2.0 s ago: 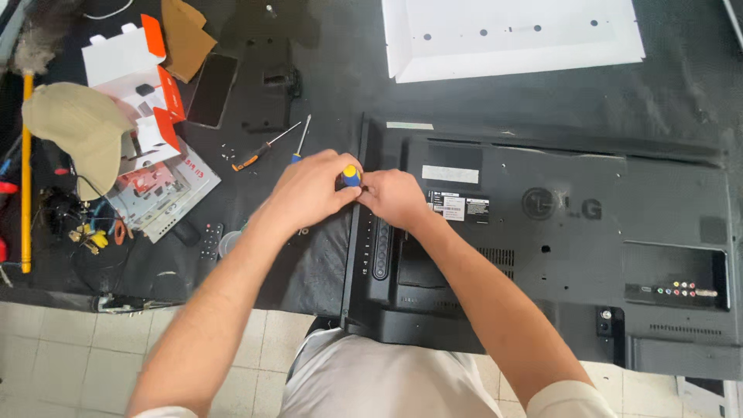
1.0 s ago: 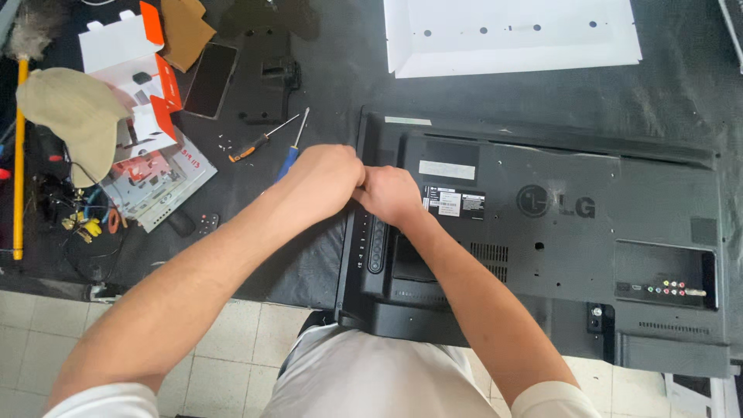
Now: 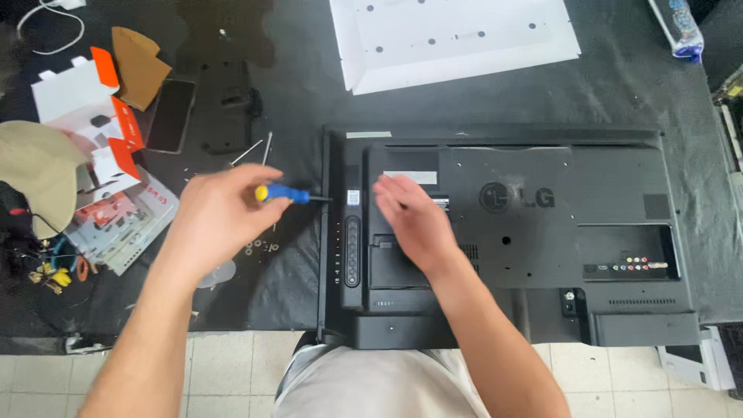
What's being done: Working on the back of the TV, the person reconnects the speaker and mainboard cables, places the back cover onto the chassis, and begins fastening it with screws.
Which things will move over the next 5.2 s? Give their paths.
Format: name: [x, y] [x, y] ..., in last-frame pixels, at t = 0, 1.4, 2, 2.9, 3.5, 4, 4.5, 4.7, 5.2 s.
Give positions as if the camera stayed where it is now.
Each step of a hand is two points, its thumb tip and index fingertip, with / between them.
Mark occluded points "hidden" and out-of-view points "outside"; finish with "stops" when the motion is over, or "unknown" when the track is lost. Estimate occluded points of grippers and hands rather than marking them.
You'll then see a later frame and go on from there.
blue and yellow Phillips screwdriver: [290, 195] [409, 219] [373, 202] [305, 99] [320, 118] hidden hidden hidden hidden
handful of small black screws: [403, 207] [439, 245] [410, 235] [464, 282] hidden hidden hidden hidden hidden
left hand: [285, 207]/[281, 181] [405, 220]/[394, 205] [360, 209]/[356, 196] [319, 99]/[304, 95] [322, 119]/[317, 108] [305, 116]/[310, 127] [321, 126]/[317, 142] [320, 119]/[313, 131] [318, 127]/[314, 136]
right hand: [391, 197]/[392, 177] [449, 207]/[432, 210] [415, 208]/[405, 198] [474, 254]/[459, 252] [455, 268]/[446, 259] [461, 276]/[456, 270] [468, 284]/[464, 280] [469, 288]/[466, 283] [462, 312]/[457, 299]

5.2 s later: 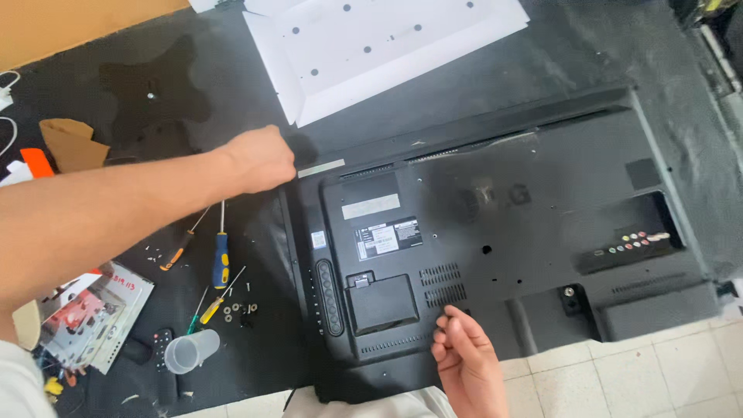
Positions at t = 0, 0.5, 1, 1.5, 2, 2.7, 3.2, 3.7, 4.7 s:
blue and yellow Phillips screwdriver: hidden hidden hidden hidden hidden [259, 158] [610, 297] [613, 251] [385, 102]
left hand: [261, 165]/[259, 176] [259, 163]/[257, 179] [244, 167]/[237, 182] [262, 169]/[253, 171] [264, 169]/[260, 168] [264, 172]/[253, 157] [596, 289]/[559, 265] [614, 251]/[583, 241] [397, 96]/[384, 96]
right hand: [453, 324]/[446, 310] [475, 338]/[471, 322] [513, 339]/[504, 323] [570, 315]/[561, 297] [530, 308]/[521, 292] [546, 277]/[527, 265] [575, 246]/[550, 242] [584, 234]/[561, 234] [583, 268]/[571, 250]

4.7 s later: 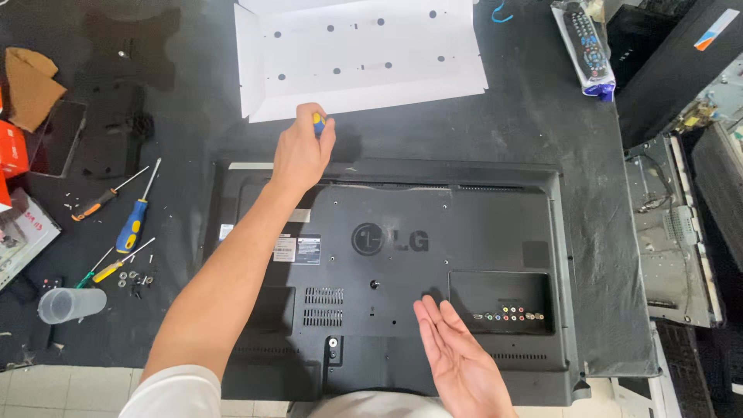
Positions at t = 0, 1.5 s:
left hand: [330, 123]/[321, 119] [321, 138]/[319, 146]
right hand: [444, 327]/[441, 308] [460, 310]/[449, 302]

